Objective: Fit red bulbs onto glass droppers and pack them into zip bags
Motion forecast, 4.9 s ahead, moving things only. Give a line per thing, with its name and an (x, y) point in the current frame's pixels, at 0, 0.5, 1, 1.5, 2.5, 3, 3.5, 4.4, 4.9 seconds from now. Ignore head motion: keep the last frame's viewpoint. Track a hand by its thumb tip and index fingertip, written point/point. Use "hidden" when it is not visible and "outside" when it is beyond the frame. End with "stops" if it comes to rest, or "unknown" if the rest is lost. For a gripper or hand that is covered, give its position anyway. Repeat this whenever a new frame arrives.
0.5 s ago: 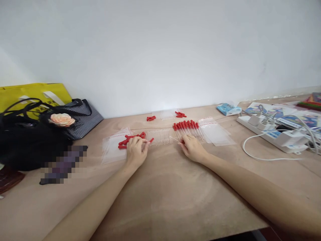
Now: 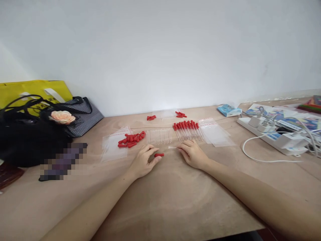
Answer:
red rubber bulb: (159, 155) (160, 150) (160, 151) (162, 158) (160, 158) (176, 127) (175, 127) hidden hidden
glass dropper tube: (174, 148) (171, 149) (170, 153) (170, 157) (169, 157) (179, 135) hidden hidden hidden
glass dropper tube: hidden hidden hidden hidden hidden hidden hidden (167, 131) (175, 157)
left hand: (160, 156)/(161, 152) (160, 151)/(162, 151) (162, 153)/(163, 154) (165, 158)/(165, 160) (165, 158)/(165, 159) (147, 146)/(147, 140) (141, 144)/(137, 141) (131, 146)/(131, 144) (156, 155)/(159, 153)
right hand: (180, 150)/(177, 149) (179, 152)/(174, 151) (175, 156)/(172, 156) (176, 156)/(174, 160) (171, 157)/(169, 158) (182, 135)/(180, 134) (178, 131)/(181, 131) (170, 133)/(173, 136) (182, 157)/(183, 158)

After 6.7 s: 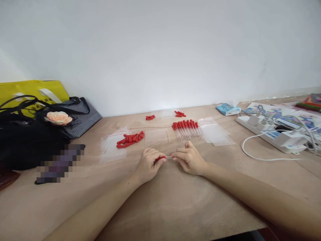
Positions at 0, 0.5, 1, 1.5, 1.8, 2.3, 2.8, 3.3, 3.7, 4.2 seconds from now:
red rubber bulb: (161, 158) (161, 161) (160, 156) (172, 125) (168, 128) stops
glass dropper tube: (170, 157) (169, 159) (168, 158) hidden hidden hidden (173, 136) stops
red rubber bulb: hidden hidden hidden hidden hidden (128, 141) (157, 156) (158, 153) stops
left hand: (166, 158)/(166, 162) (166, 161)/(166, 163) (162, 156)/(162, 153) (135, 146)/(134, 142) (133, 144)/(131, 139) (131, 141)/(130, 137) (153, 157)/(159, 153) (159, 154)/(160, 154) (158, 152)/(162, 151) (161, 153)/(164, 153)
right hand: (175, 158)/(172, 160) (171, 160)/(169, 163) (174, 158)/(172, 159) (174, 132)/(174, 130) (171, 132)/(172, 133) (169, 135)/(171, 137) (181, 151)/(183, 152) (177, 151)/(180, 151) (177, 149)/(176, 151) (174, 153)/(171, 155)

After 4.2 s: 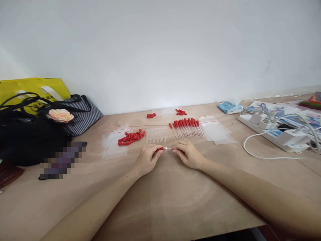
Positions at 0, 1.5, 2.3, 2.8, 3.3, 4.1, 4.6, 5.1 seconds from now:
red rubber bulb: (160, 149) (162, 154) (172, 128) (172, 125) hidden hidden hidden hidden
glass dropper tube: (170, 149) (171, 153) (176, 134) hidden hidden hidden hidden hidden
glass dropper tube: hidden hidden hidden hidden hidden (173, 134) (178, 140) (173, 149)
left hand: (162, 151)/(164, 151) (162, 155)/(163, 156) (158, 153)/(158, 141) (153, 150)/(153, 144) (136, 140)/(135, 138) (144, 131)/(140, 133) (159, 150)/(159, 151) (163, 151)/(164, 151)
right hand: (175, 151)/(172, 153) (174, 153)/(173, 154) (178, 137)/(177, 139) (175, 130)/(177, 130) (165, 132)/(169, 135) (174, 137)/(177, 140) (184, 143)/(179, 143) (178, 149)/(174, 150)

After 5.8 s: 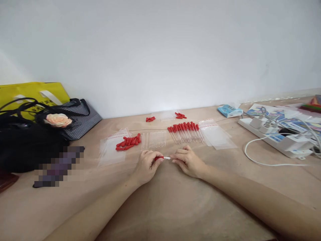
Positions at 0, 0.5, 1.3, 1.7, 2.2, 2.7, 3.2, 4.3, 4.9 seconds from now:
red rubber bulb: (160, 157) (161, 163) (162, 150) (170, 130) (170, 129) hidden hidden hidden hidden
glass dropper tube: (168, 158) (169, 161) (171, 153) (173, 136) hidden hidden hidden hidden hidden
red rubber bulb: hidden hidden hidden hidden hidden hidden (156, 156) (159, 156) (161, 162)
glass dropper tube: hidden hidden hidden hidden hidden hidden (173, 137) (169, 156) (170, 160)
left hand: (163, 158)/(163, 160) (164, 162)/(165, 165) (157, 155)/(155, 148) (150, 154)/(146, 151) (142, 147)/(140, 148) (130, 146)/(129, 147) (155, 157)/(155, 157) (163, 156)/(164, 157) (166, 162)/(166, 164)
right hand: (174, 160)/(169, 160) (174, 161)/(172, 164) (176, 155)/(174, 155) (176, 133)/(176, 132) (169, 135)/(171, 137) (164, 136)/(167, 137) (175, 140)/(175, 141) (175, 160)/(169, 158) (175, 160)/(172, 162)

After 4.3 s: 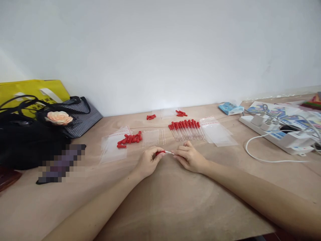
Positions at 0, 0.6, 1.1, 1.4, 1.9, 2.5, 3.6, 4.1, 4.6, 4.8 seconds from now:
red rubber bulb: (160, 153) (163, 158) (163, 159) (160, 154) (168, 128) stops
glass dropper tube: (171, 153) (171, 157) (171, 158) (171, 153) (173, 134) hidden (173, 135) stops
pile of red rubber bulbs: (130, 139) (130, 139) (130, 139) (130, 139) (130, 139) (130, 139) (140, 137) (142, 139) (140, 141) (139, 140)
left hand: (164, 153)/(166, 154) (167, 158)/(167, 161) (168, 159)/(167, 161) (164, 155)/(164, 155) (159, 152)/(160, 147) (147, 142)/(142, 137) (148, 139)/(146, 135) (149, 144)/(149, 139) (143, 141)/(144, 138) (142, 141)/(144, 137)
right hand: (176, 157)/(170, 155) (176, 157)/(173, 159) (173, 158)/(171, 160) (176, 155)/(172, 155) (176, 137)/(173, 134) (170, 135)/(170, 136) (157, 146)/(155, 139) (161, 149)/(159, 141) (159, 145)/(158, 140) (164, 146)/(163, 143)

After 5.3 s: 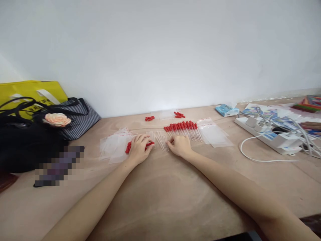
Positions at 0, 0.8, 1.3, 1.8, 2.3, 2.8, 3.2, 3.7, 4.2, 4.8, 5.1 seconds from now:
red rubber bulb: (151, 143) (154, 152) (155, 161) (159, 156) (159, 157) (160, 160) (160, 162) (160, 162) (165, 137) (165, 129) (165, 129)
glass dropper tube: hidden (169, 140) (172, 153) (169, 155) (168, 155) (168, 159) (168, 161) (167, 161) (173, 143) (169, 135) hidden
left hand: (153, 144)/(153, 143) (156, 154)/(158, 152) (155, 163)/(156, 158) (160, 157)/(161, 157) (161, 158)/(164, 156) (163, 160)/(164, 163) (164, 162)/(165, 165) (164, 162)/(166, 164) (148, 153)/(149, 148) (142, 152)/(142, 151) (144, 151)/(146, 149)
right hand: (167, 142)/(171, 144) (173, 142)/(172, 144) (178, 155)/(172, 154) (174, 157)/(170, 156) (173, 158)/(169, 157) (173, 160)/(169, 160) (172, 161)/(169, 162) (169, 162)/(167, 162) (177, 147)/(175, 148) (171, 135)/(172, 135) (168, 137)/(171, 138)

